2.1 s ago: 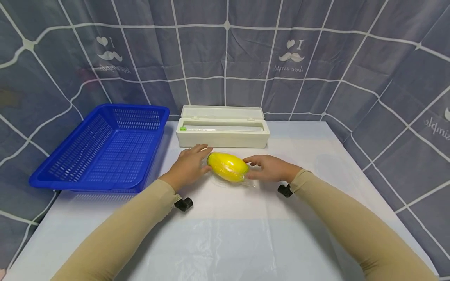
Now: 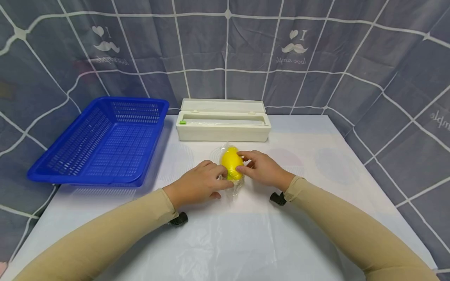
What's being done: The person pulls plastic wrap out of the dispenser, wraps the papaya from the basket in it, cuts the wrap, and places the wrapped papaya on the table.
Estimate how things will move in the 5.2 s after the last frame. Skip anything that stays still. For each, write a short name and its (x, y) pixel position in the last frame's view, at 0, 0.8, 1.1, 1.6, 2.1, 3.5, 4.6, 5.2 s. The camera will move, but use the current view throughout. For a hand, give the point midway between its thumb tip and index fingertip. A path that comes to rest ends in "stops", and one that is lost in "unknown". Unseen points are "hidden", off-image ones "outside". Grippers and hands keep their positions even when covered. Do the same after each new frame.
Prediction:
left hand: (224, 193) (225, 189) (225, 181) (222, 172) (223, 170) (227, 173) stops
right hand: (235, 162) (233, 162) (233, 165) (227, 175) (229, 172) (233, 172) stops

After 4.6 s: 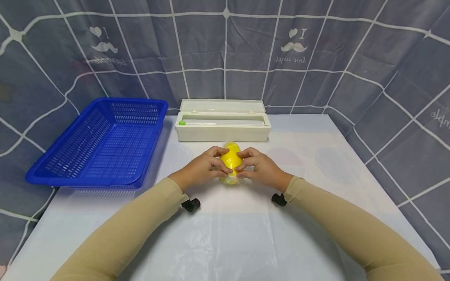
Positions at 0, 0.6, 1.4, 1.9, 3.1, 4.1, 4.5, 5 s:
yellow papaya in plastic wrap: (231, 163) (232, 163) (230, 163) (230, 164) (226, 165) (224, 162) stops
left hand: (226, 176) (227, 177) (229, 175) (223, 160) (217, 168) (222, 191) (221, 186) (216, 177)
right hand: (234, 175) (235, 176) (236, 177) (238, 174) (231, 159) (225, 156) (224, 159) (223, 179)

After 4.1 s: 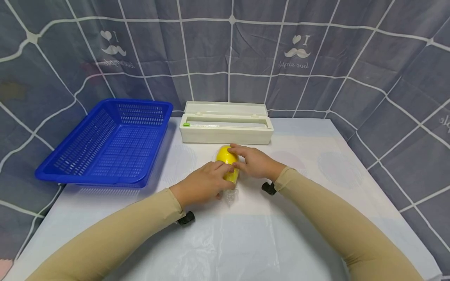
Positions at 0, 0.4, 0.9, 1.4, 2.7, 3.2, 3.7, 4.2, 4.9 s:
left hand: (224, 192) (223, 187) (219, 178) (221, 168) (225, 157) stops
right hand: (228, 157) (227, 161) (226, 180) (226, 172) (228, 159) (227, 161) unknown

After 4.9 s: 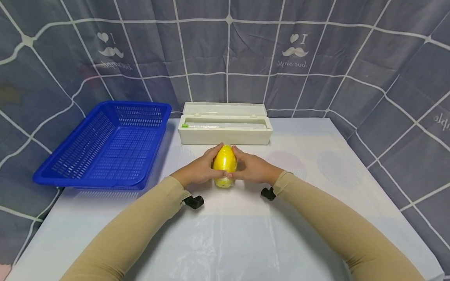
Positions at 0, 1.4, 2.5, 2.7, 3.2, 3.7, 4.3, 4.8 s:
yellow papaya in plastic wrap: (224, 166) (223, 166) (224, 168) (227, 167) (234, 167) (239, 167) (239, 168) (233, 169)
left hand: (223, 158) (218, 166) (220, 166) (221, 166) (226, 169) (235, 164) (235, 164) (230, 164)
right hand: (227, 161) (226, 160) (223, 162) (226, 163) (235, 164) (242, 166) (243, 166) (237, 169)

